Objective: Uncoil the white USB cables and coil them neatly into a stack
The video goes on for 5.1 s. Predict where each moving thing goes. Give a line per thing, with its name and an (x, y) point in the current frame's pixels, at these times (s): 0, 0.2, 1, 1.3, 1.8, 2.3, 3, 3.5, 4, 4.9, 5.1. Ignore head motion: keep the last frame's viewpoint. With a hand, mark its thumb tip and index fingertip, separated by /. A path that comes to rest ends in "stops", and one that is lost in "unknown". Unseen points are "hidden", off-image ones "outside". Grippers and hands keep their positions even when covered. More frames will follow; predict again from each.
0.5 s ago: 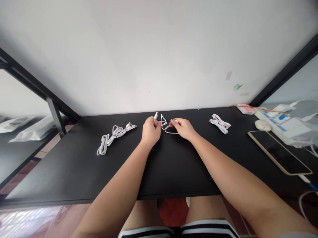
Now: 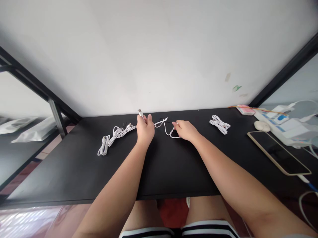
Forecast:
white USB cable: (163, 125) (164, 125) (164, 130) (164, 129) (161, 120) (160, 118) (161, 120) (161, 125) (161, 125) (166, 124) (165, 122)
left hand: (152, 114)/(147, 118) (160, 116)/(148, 120) unknown
right hand: (173, 123)/(176, 131) (173, 123)/(176, 131) (168, 135)/(177, 137) (173, 151)/(176, 146) (172, 125)/(168, 126) (171, 121)/(172, 129) (175, 115)/(174, 124) (175, 116)/(173, 124) (175, 115)/(176, 125) (177, 114)/(173, 121) (175, 115)/(172, 120)

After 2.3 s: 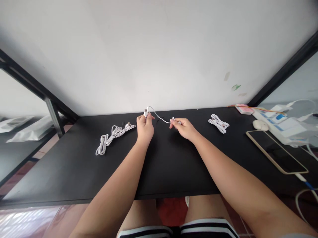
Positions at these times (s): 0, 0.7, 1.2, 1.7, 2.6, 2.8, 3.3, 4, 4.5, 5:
white USB cable: (159, 118) (159, 119) (160, 124) (160, 124) (165, 123) (164, 121) (164, 122) (165, 123) stops
left hand: (149, 114)/(154, 118) (150, 114)/(155, 116) (153, 114)/(156, 122) (156, 115)/(153, 122) (171, 126)/(167, 132) (168, 122)/(165, 128) (166, 122)/(163, 128) (166, 122)/(164, 129) (166, 123)/(164, 129) (168, 124)/(164, 131)
right hand: (170, 120)/(171, 129) (174, 115)/(172, 123) (174, 115)/(172, 123) (174, 114)/(175, 124) (176, 113)/(172, 120) (174, 114)/(171, 119) (171, 117)/(171, 124) (169, 120)/(173, 129) stops

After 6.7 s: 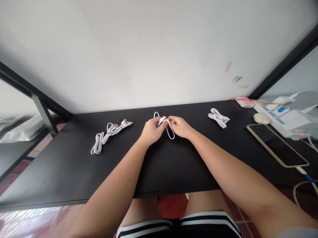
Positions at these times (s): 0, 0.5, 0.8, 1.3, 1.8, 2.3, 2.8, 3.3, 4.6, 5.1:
right hand: (166, 120)/(171, 126) (166, 120)/(171, 125) (168, 122)/(170, 125) (166, 124)/(166, 123) (166, 125)/(166, 123) (163, 126)/(164, 124) stops

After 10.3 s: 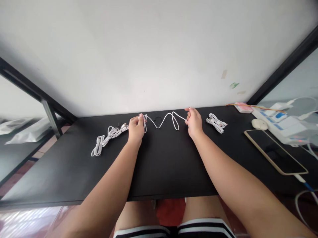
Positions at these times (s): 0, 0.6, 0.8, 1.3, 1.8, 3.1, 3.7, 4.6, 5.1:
white USB cable: (164, 120) (165, 131) (165, 131) (165, 131) (167, 132) (167, 134) (166, 130) (165, 134) (155, 117)
left hand: (142, 114)/(145, 122) (162, 123)/(164, 123) (161, 122)/(164, 123) (152, 119)/(152, 126) (161, 126)/(166, 131) (158, 121)/(161, 128) (152, 115)/(159, 123) (160, 122)/(159, 130) (59, 89)/(49, 108)
right hand: (190, 106)/(183, 111) (171, 120)/(168, 119) (170, 121)/(168, 119) (175, 113)/(173, 122) (173, 127)/(176, 130) (176, 122)/(175, 123) (179, 110)/(180, 115) (168, 123)/(177, 129) (267, 109)/(304, 105)

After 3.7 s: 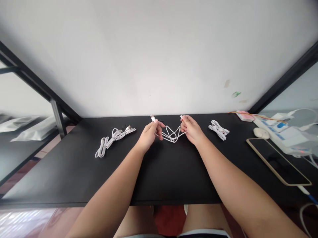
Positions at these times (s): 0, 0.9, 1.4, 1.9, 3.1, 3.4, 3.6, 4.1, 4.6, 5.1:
white USB cable: (170, 135) (169, 138) (165, 122) (168, 121) (172, 147) (173, 148) (174, 148) (173, 147) (169, 142) (169, 140)
left hand: (157, 120)/(164, 127) (164, 126)/(163, 135) (79, 94)/(67, 110) (93, 119)/(94, 116) (150, 119)/(156, 121) (156, 121)/(164, 122) (156, 121)/(164, 122) (153, 121)/(160, 122) (151, 121)/(158, 125) (151, 120)/(159, 121)
right hand: (183, 116)/(184, 121) (173, 128)/(181, 134) (270, 120)/(304, 118) unknown

